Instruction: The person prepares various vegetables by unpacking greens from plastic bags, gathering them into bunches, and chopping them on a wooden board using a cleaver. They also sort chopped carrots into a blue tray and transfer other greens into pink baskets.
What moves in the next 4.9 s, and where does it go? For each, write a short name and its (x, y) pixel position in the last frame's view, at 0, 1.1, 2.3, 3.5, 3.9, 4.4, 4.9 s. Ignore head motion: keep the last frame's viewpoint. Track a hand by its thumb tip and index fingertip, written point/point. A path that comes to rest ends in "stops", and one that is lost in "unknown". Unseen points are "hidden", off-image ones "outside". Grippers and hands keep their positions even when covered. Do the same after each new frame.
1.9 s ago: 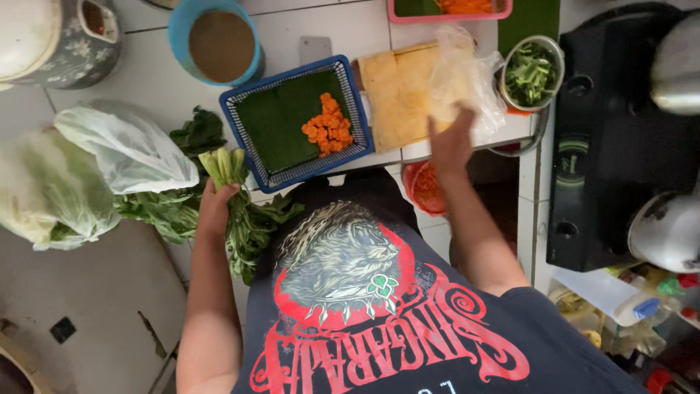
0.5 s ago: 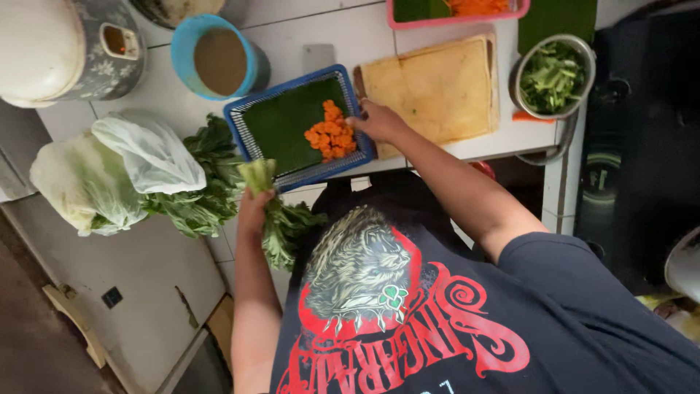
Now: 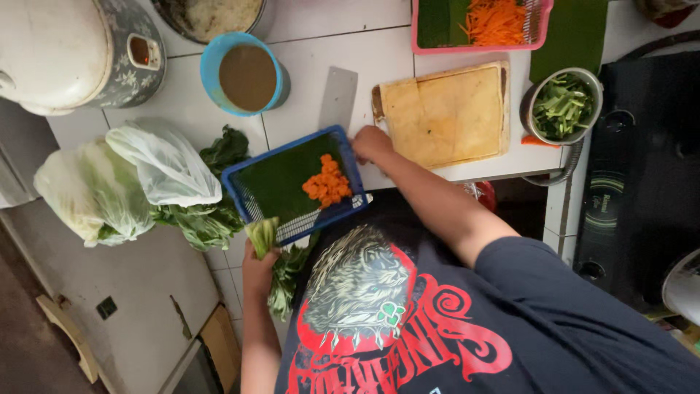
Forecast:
blue plastic basket with carrot slices: (293, 186) (326, 189) stops
cleaver with orange handle: (337, 109) (354, 91) (457, 179) outside stops
bunch of leafy greens with pale stalks: (276, 258) (273, 254) (289, 256) (459, 288) (462, 277) (414, 289) (380, 295)
left hand: (277, 249)/(265, 231) (274, 244)/(266, 234) (287, 247)/(268, 231) (469, 292)/(415, 241) (472, 275)/(415, 227) (426, 292)/(387, 225) (400, 289)/(373, 249)
right hand: (353, 141)/(358, 151) (331, 124)/(341, 131) (448, 186)/(457, 176) (492, 301)/(467, 243) (488, 287)/(474, 227) (619, 218)/(527, 181) (585, 218)/(559, 180)

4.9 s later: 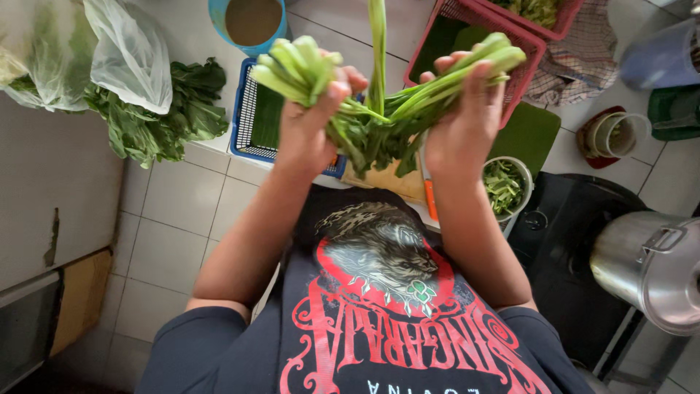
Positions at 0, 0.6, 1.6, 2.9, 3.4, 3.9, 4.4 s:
cleaver with orange handle: (427, 178) (427, 178) (427, 178) (427, 178) (473, 138) (484, 182) (501, 165)
bunch of leafy greens with pale stalks: (323, 101) (277, 120) (302, 141) (417, 136) (383, 118) (380, 137) (390, 146)
bunch of leafy greens with long stalks: (437, 96) (526, 106) (377, 134) (352, 27) stops
left hand: (344, 90)/(336, 59) (244, 79)/(246, 65) (322, 137)/(322, 115) (417, 169)/(434, 91) (398, 132)/(398, 123) (408, 144)/(412, 130) (412, 168)/(424, 133)
right hand: (484, 72)/(478, 58) (660, 91)/(632, 70) (345, 154)/(336, 132) (410, 131)/(413, 109) (435, 169)/(453, 159) (450, 213)/(458, 207) (454, 193)/(462, 186)

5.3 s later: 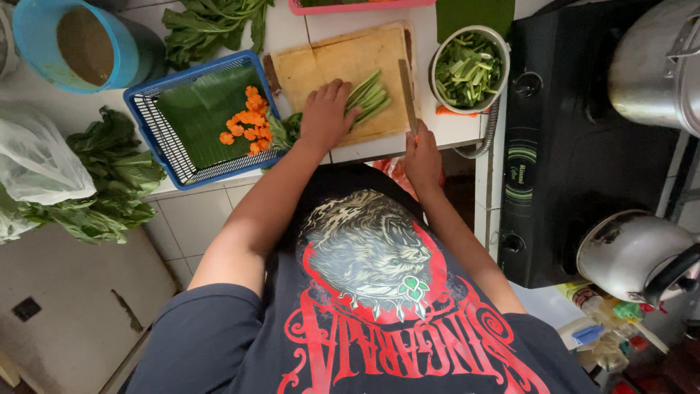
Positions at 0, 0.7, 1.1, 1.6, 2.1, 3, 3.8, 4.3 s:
cleaver with orange handle: (409, 104) (382, 116) (370, 115) (436, 94) (444, 153) (426, 187) (452, 130) (371, 93)
bunch of leafy greens with pale stalks: (330, 115) (325, 114) (320, 111) (320, 87) (312, 53) (344, 39) (373, 99) (327, 100)
left hand: (355, 114)/(348, 88) (348, 118)/(350, 106) (346, 117)/(348, 103) (364, 93)/(359, 47) (379, 46)/(393, 36) (374, 68)/(373, 12) (385, 100)/(379, 68) (343, 98)/(325, 76)
right hand: (408, 134)/(417, 120) (396, 148)/(403, 147) (383, 135)/(388, 135) (432, 125)/(437, 129) (432, 172)/(439, 170) (416, 199)/(410, 208) (446, 159)/(450, 158) (389, 116)/(396, 114)

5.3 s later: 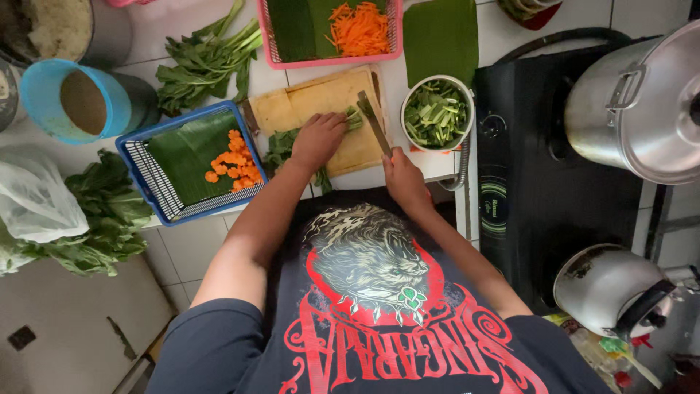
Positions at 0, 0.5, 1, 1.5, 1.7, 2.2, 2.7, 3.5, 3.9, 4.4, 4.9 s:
cleaver with orange handle: (376, 129) (369, 138) (359, 124) (358, 141) (351, 129) (356, 126) (342, 123) (371, 117) (372, 110) (366, 117) (352, 117)
bunch of leafy greens with pale stalks: (310, 140) (308, 141) (312, 137) (312, 137) (313, 135) (316, 131) (324, 131) (329, 113) (326, 101) (328, 116) (332, 108)
left hand: (341, 137)/(345, 126) (337, 132)/(342, 126) (338, 133)/(342, 129) (333, 133)/(337, 123) (334, 137)/(338, 128) (331, 142)/(334, 123) (337, 154)/(333, 135) (324, 145)/(329, 115) (317, 126)/(331, 98) (331, 128)/(328, 117) (328, 123)/(330, 108)
right hand: (384, 158)/(392, 158) (380, 167)/(387, 166) (371, 149)/(375, 148) (373, 165)/(380, 165) (369, 157)/(372, 155) (372, 155)/(380, 156) (361, 149)/(365, 148) (382, 146)/(389, 146) (386, 138)/(394, 139) (375, 148)/(384, 148) (364, 146)/(374, 147)

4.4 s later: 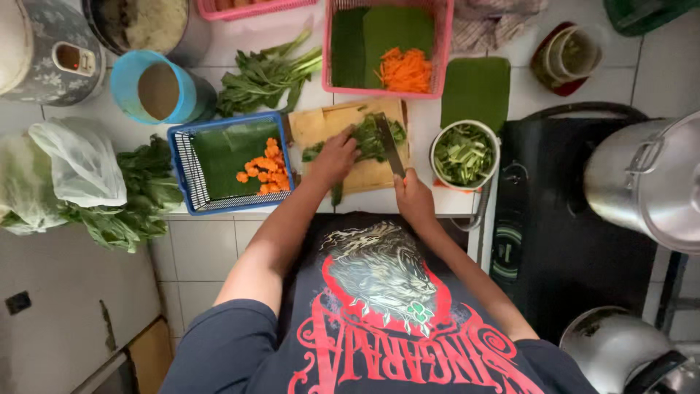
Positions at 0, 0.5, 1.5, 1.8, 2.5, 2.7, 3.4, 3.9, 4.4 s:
cleaver with orange handle: (390, 150) (379, 149) (361, 148) (361, 131) (363, 150) (358, 139) (355, 154) (356, 135) (344, 149)
bunch of leafy greens with pale stalks: (355, 144) (360, 137) (364, 131) (364, 126) (366, 131) (369, 132) stops
left hand: (356, 156)/(355, 145) (355, 150)/(359, 138) (345, 155)/(347, 146) (343, 157)/(349, 143) (345, 155)/(347, 142) (343, 154)/(347, 144) (337, 156)/(340, 150) (337, 161)/(338, 146) (337, 162)/(337, 155)
right hand: (395, 180)/(404, 181) (386, 176)/(394, 178) (372, 175)/(377, 176) (371, 159)/(379, 154) (374, 173)/(382, 174) (372, 168)/(377, 167) (367, 179)/(375, 181) (366, 165)/(374, 162) (359, 170)/(361, 167)

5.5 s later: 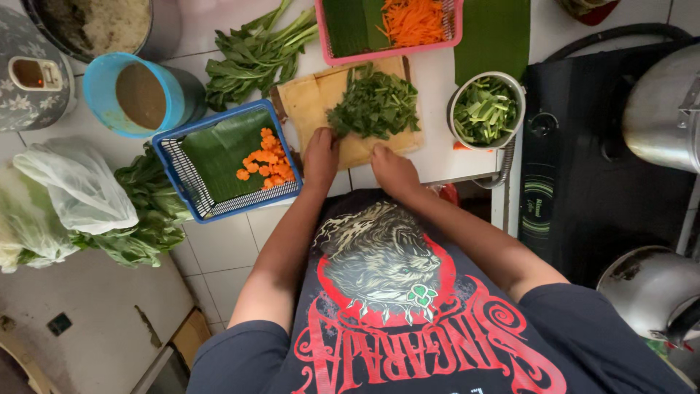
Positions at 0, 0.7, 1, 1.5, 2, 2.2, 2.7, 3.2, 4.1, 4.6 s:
cleaver with orange handle: (352, 136) (343, 145) (350, 127) (431, 83) (434, 76) stops
bunch of leafy greens with pale stalks: (372, 106) (366, 105) (368, 101) (371, 92) (363, 87) (363, 87) (380, 99) outside outside outside
left hand: (335, 142)/(333, 132) (327, 145)/(324, 139) (331, 144)/(323, 131) (338, 130)/(328, 73) (335, 99)/(349, 48) (345, 102)/(356, 55) (385, 84)/(383, 40) outside outside (359, 80)/(360, 47)
right hand: (373, 155)/(376, 151) (369, 162)/(371, 157) (376, 156)/(380, 148) (424, 125)/(440, 104) (377, 114)/(391, 55) (373, 108)/(383, 55) (394, 87)/(398, 44) outside (427, 67)/(432, 51) (390, 74)/(381, 50)

